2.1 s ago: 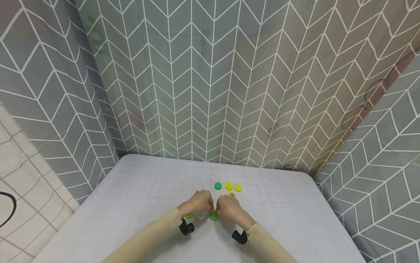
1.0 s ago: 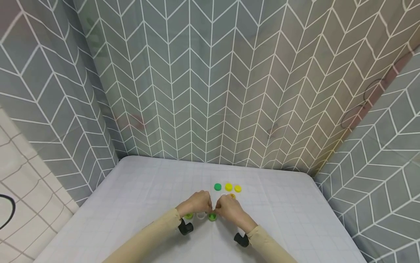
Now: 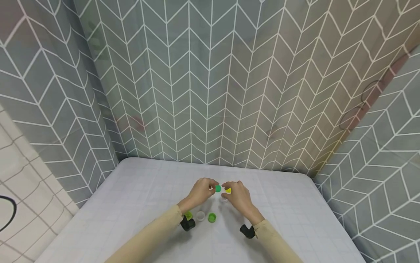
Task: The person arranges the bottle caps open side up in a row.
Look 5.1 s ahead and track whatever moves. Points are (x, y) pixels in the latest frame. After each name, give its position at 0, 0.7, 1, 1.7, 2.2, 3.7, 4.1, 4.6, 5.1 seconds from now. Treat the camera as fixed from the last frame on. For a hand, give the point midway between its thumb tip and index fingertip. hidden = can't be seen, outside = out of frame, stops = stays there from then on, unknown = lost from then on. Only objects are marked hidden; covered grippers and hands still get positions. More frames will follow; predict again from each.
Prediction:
emerald green bottle cap: (218, 188) (218, 188) (217, 188) (218, 188) (218, 189) (220, 188) (221, 189) (221, 192) (222, 198)
left hand: (215, 190) (215, 187) (217, 188) (217, 191) (216, 193) (219, 191) (220, 192) (220, 192) (220, 198)

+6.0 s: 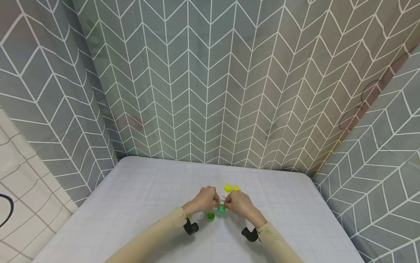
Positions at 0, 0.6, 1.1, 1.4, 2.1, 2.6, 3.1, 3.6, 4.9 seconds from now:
emerald green bottle cap: (222, 208) (222, 217) stops
left hand: (219, 209) (219, 215) (220, 217) (219, 215) (223, 200) (225, 190) (223, 191) (223, 194) (221, 200)
right hand: (223, 209) (225, 216) (223, 217) (222, 214) (226, 199) (230, 190) (230, 191) (228, 196) (224, 200)

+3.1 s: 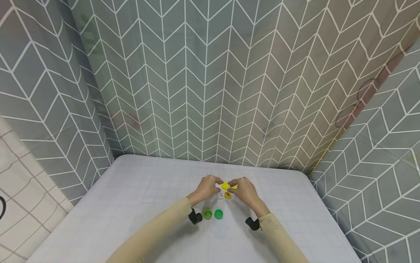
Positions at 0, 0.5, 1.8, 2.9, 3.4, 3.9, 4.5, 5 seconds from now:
white bottle cap: (220, 195) (220, 195) (221, 195) (223, 190) (226, 189) (227, 190) (229, 196) (230, 205)
left hand: (221, 189) (220, 192) (218, 198) (221, 193) (224, 190) (224, 192) (227, 195) (227, 203)
right hand: (227, 189) (226, 194) (221, 198) (223, 193) (226, 192) (228, 194) (231, 197) (233, 205)

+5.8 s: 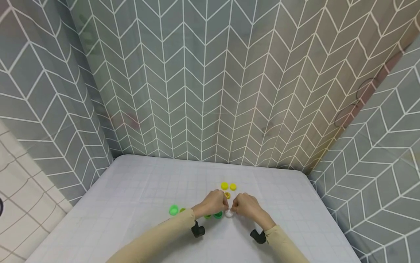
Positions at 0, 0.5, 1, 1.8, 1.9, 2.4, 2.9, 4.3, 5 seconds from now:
left hand: (227, 212) (227, 213) (228, 212) (227, 198) (226, 196) (224, 190) (225, 194) stops
right hand: (231, 214) (230, 215) (230, 214) (232, 199) (233, 197) (232, 191) (229, 195) (227, 199) (226, 196)

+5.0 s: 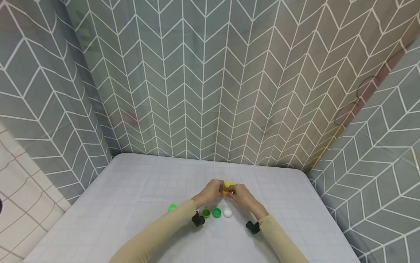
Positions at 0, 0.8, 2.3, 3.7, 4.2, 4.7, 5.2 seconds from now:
orange-yellow bottle cap: (226, 192) (229, 193) (239, 211) stops
left hand: (222, 195) (227, 194) (236, 210) (236, 211) (232, 202) (227, 188) (221, 186)
right hand: (225, 195) (229, 196) (242, 212) (239, 213) (236, 204) (230, 189) (226, 187)

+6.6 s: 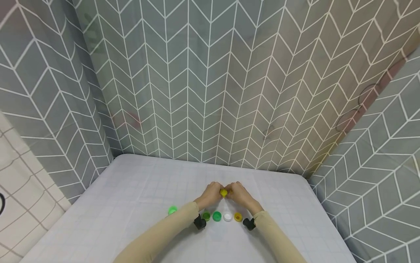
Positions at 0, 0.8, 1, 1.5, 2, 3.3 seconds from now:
bright yellow bottle cap: (224, 192) (225, 190) (226, 189) (228, 189) (232, 192) (251, 208)
left hand: (222, 196) (224, 193) (225, 192) (225, 192) (231, 192) (248, 207)
right hand: (224, 195) (224, 193) (225, 192) (226, 192) (232, 192) (254, 208)

